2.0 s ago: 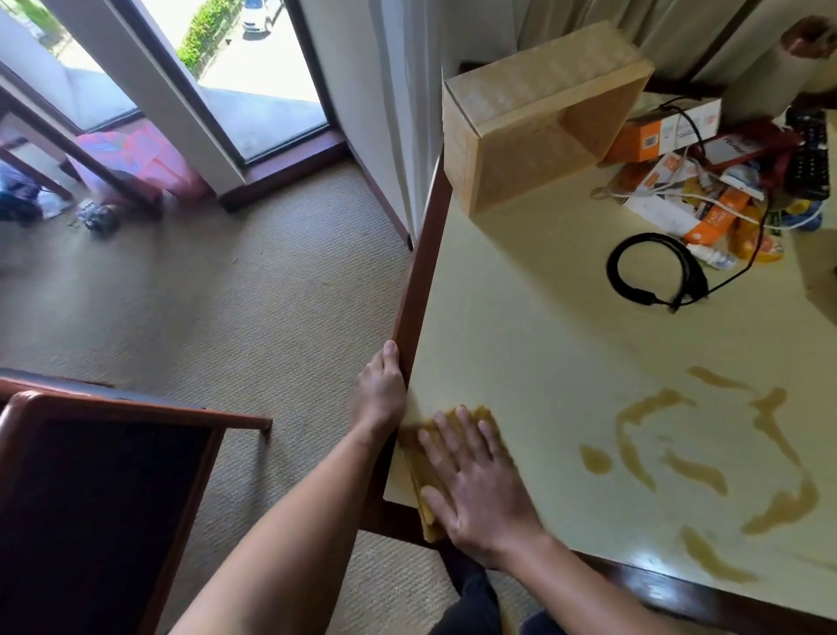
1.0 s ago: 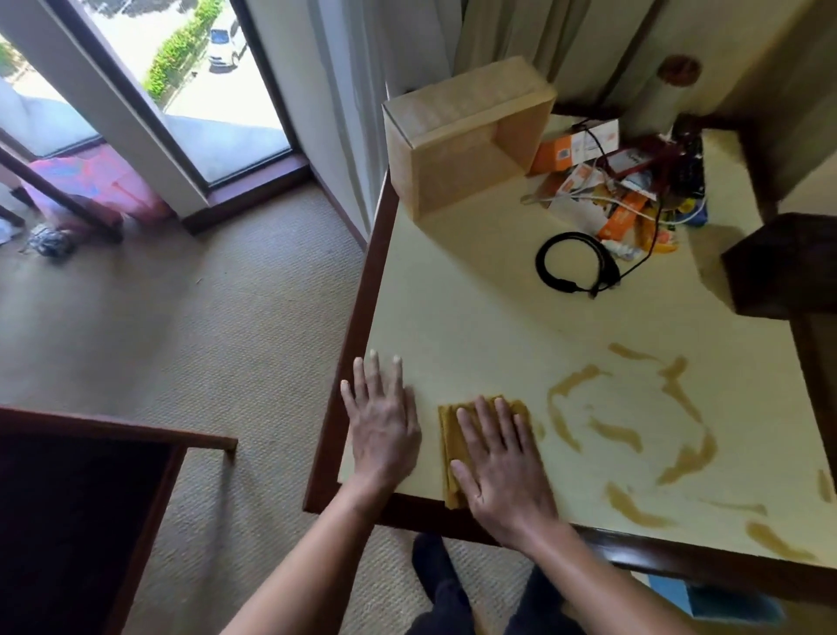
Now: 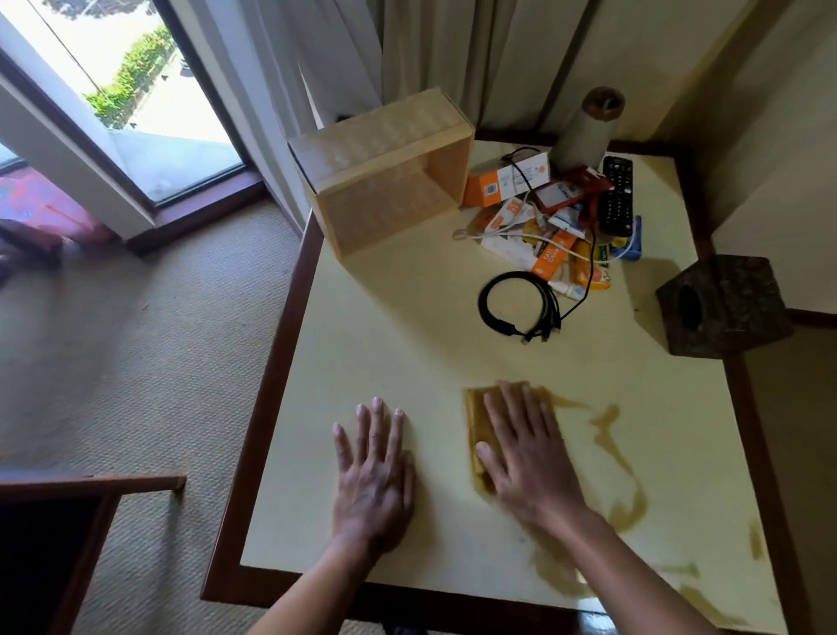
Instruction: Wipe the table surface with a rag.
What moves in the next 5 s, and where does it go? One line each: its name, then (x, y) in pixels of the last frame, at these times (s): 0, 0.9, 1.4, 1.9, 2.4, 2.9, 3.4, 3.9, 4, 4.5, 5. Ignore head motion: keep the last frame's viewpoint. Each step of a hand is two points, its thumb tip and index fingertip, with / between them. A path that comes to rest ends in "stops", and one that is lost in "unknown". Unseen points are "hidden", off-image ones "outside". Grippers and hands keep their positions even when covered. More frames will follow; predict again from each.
yellow rag: (507, 435) (501, 419) (501, 419) (500, 398) (543, 401) (536, 422) (616, 421) (715, 548) (689, 551) (760, 602) (745, 503)
coiled black cable: (518, 305) (516, 281) (550, 175) (531, 198) stops
left hand: (407, 457)/(394, 413) (408, 461)/(394, 411) (405, 464)/(394, 413) (406, 460)/(394, 413) (405, 462)/(392, 413) (405, 459)/(393, 413) (406, 453)/(391, 409) (465, 490)/(446, 441) (497, 505)/(477, 455) (530, 515)/(508, 464) (529, 515)/(506, 463)
right hand: (484, 445)/(496, 394) (517, 309)/(518, 297) (584, 166)/(588, 179) (446, 421)/(469, 376) (515, 417)/(521, 378) (502, 435)/(512, 392) (583, 424)/(597, 388) (688, 557)/(698, 507) (652, 558)/(667, 508) (726, 609)/(738, 558) (723, 514)/(731, 467)

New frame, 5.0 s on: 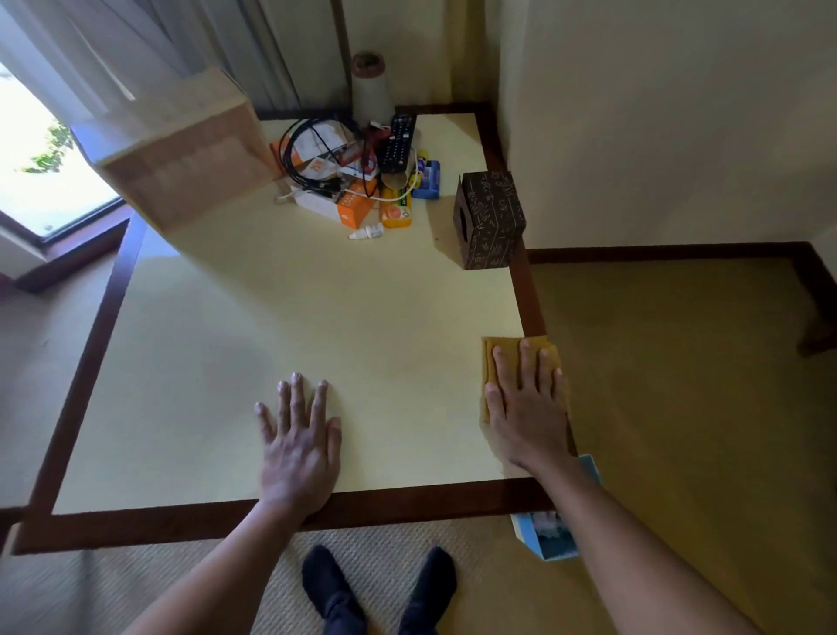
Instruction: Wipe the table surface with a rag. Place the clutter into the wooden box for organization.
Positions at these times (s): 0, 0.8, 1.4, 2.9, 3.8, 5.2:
yellow rag: (522, 377) (428, 288) (441, 395) (467, 377) (183, 431) hidden
left hand: (331, 420)/(317, 383) (335, 422)/(320, 383) (333, 422)/(319, 384) (334, 422)/(320, 384) (67, 421)/(63, 401) (98, 176)/(87, 156)
right hand: (494, 386)/(506, 348) (399, 300)/(411, 271) (415, 426)/(417, 380) (433, 393)/(443, 353) (122, 448)/(177, 418) (194, 113)/(220, 78)

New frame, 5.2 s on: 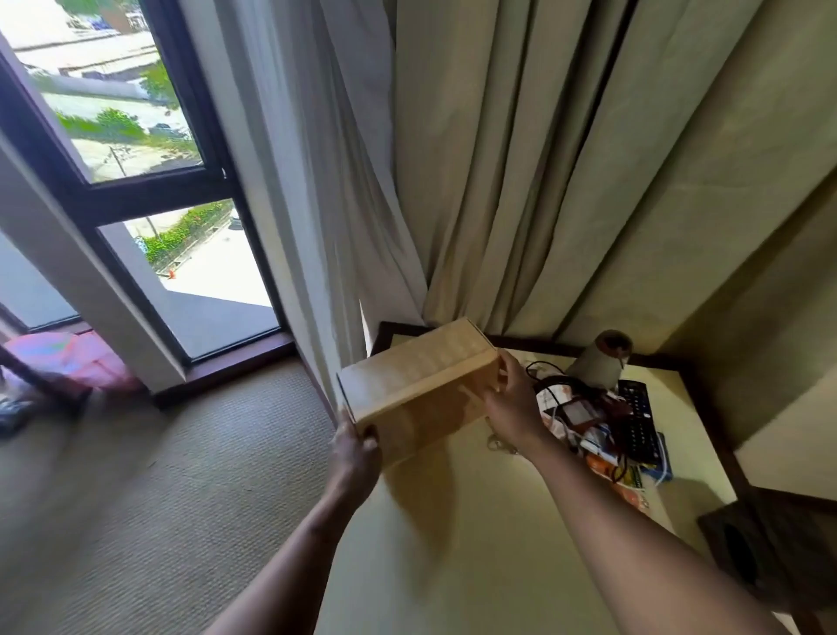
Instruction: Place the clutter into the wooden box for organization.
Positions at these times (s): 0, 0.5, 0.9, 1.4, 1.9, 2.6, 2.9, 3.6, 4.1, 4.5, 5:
wooden box: (421, 390) (459, 530) outside (587, 632) (582, 627) stops
orange and white charger box: (549, 397) (549, 397) (549, 397) (549, 397) (549, 397) (538, 394) (532, 391) (611, 569) outside outside outside
orange and white charger box: (588, 458) (588, 458) (588, 458) (588, 458) (588, 458) (568, 453) (572, 460) (680, 622) outside outside outside
left hand: (374, 436)/(360, 405) (353, 571)/(345, 503) outside/(462, 599) outside/(504, 598) (519, 456)/(502, 432) (520, 418)/(515, 389) (533, 414)/(509, 378) (614, 561)/(543, 533) outside/(579, 620) outside outside/(603, 621)
right hand: (471, 386)/(493, 351) (544, 578)/(585, 517) outside outside/(719, 607) (586, 513)/(590, 511) (573, 487)/(604, 440) (576, 484)/(603, 447) outside/(743, 622) outside outside outside

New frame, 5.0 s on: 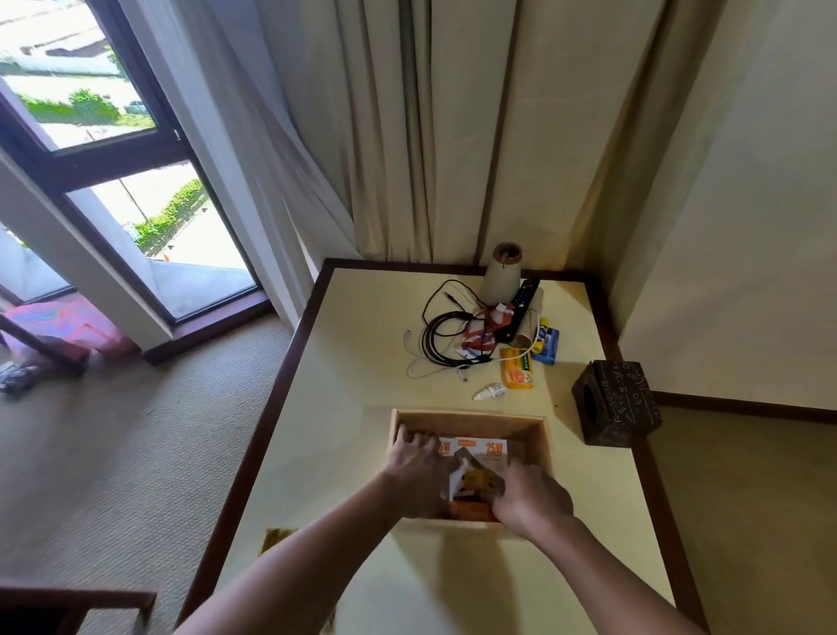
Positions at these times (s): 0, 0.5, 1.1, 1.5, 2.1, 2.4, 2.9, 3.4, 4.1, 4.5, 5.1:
orange and white charger box: (434, 469) (434, 473) (413, 459) (413, 470) hidden hidden hidden (419, 471) stops
orange and white charger box: (477, 475) (475, 479) (481, 480) (474, 487) stops
yellow-orange soap box: (517, 368) (517, 368) (517, 368) (517, 368) (513, 365) (511, 364) (508, 362) (500, 358) (454, 454) (452, 453) (509, 460)
small blue box: (545, 344) (545, 344) (545, 344) (545, 344) (545, 343) (546, 348) (552, 350) (559, 350) (513, 499) (511, 510) (523, 510)
left hand: (458, 508)/(467, 449) (447, 497)/(438, 440) (481, 493)/(494, 449) (465, 498)/(483, 448) (531, 381)/(521, 368) (542, 394)/(530, 355) (524, 383)/(516, 355) (510, 362)/(507, 362) (470, 483)/(453, 449) (469, 483)/(452, 450) (511, 453)/(506, 444)
right hand: (498, 495)/(503, 471) (489, 480)/(490, 451) (541, 441)/(547, 423) (538, 448)/(543, 428) (551, 352)/(558, 342) (554, 352)/(559, 328) (549, 345)/(566, 332) (559, 346)/(566, 338) (526, 492)/(514, 488) (518, 500)/(488, 464) (544, 447)/(540, 435)

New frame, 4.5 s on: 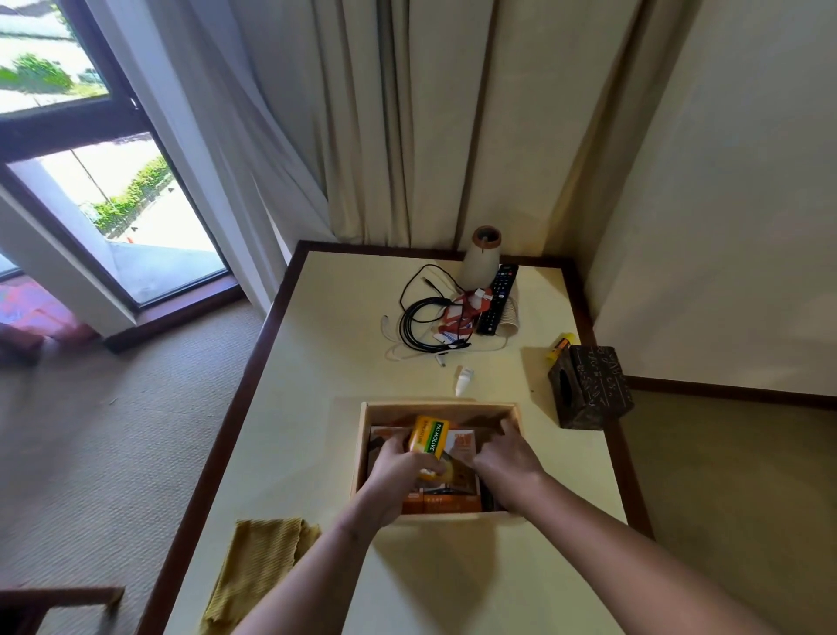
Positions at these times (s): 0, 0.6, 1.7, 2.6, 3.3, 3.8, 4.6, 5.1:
yellow-orange soap box: (429, 439) (487, 444) (494, 482) (494, 493) stops
black remote control: (496, 299) (496, 299) (496, 299) (496, 299) (501, 291) (511, 308) (425, 485) (426, 495)
white lotion tube: hidden hidden hidden (447, 332) (456, 326) (436, 318) (424, 428) (441, 450)
left hand: (446, 469)/(429, 436) (488, 438)/(483, 428) (483, 471)/(488, 463) (414, 343)/(420, 353) (459, 344)/(443, 328) (420, 311)/(414, 309) (394, 422)/(405, 417) (415, 475)/(424, 434)
right hand: (494, 483)/(465, 449) (521, 431)/(516, 419) (522, 433)/(516, 419) (499, 348)/(494, 348) (488, 316)/(508, 315) (522, 299)/(518, 316) (459, 465)/(459, 461) (455, 494)/(469, 471)

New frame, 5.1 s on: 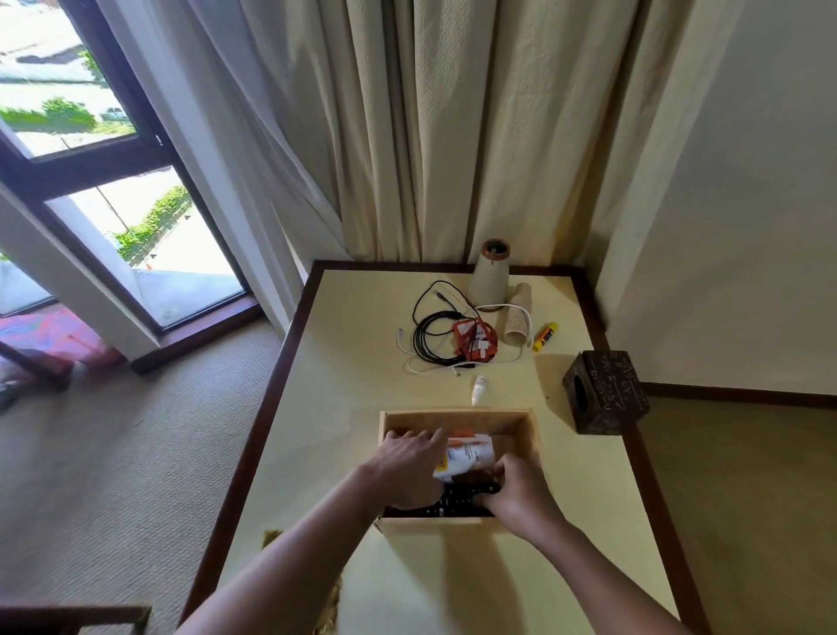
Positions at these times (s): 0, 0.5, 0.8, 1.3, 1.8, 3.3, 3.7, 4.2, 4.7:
white lotion tube: (460, 457) (451, 469) (436, 469) stops
red badge holder with lanyard: (475, 340) (475, 340) (475, 340) (475, 345) (477, 354) (410, 390) (424, 408) (369, 351) (408, 336)
beige ribbed roll: (518, 314) (518, 314) (518, 314) (519, 307) (517, 304) (443, 435) stops
left hand: (436, 482)/(443, 442) (440, 474)/(453, 444) (453, 396)/(457, 397) (447, 318)/(455, 328) (472, 340)/(461, 322) (388, 395)/(390, 392) (400, 408)/(408, 404) (319, 351)/(327, 348) (361, 347)/(358, 334)
right hand: (476, 500)/(489, 477) (482, 495)/(487, 469) (508, 420)/(504, 421) (515, 326)/(524, 327) (509, 325)/(529, 320) (480, 453)/(467, 419) (454, 423)/(459, 375) (462, 415)/(451, 378) (408, 402)/(386, 399)

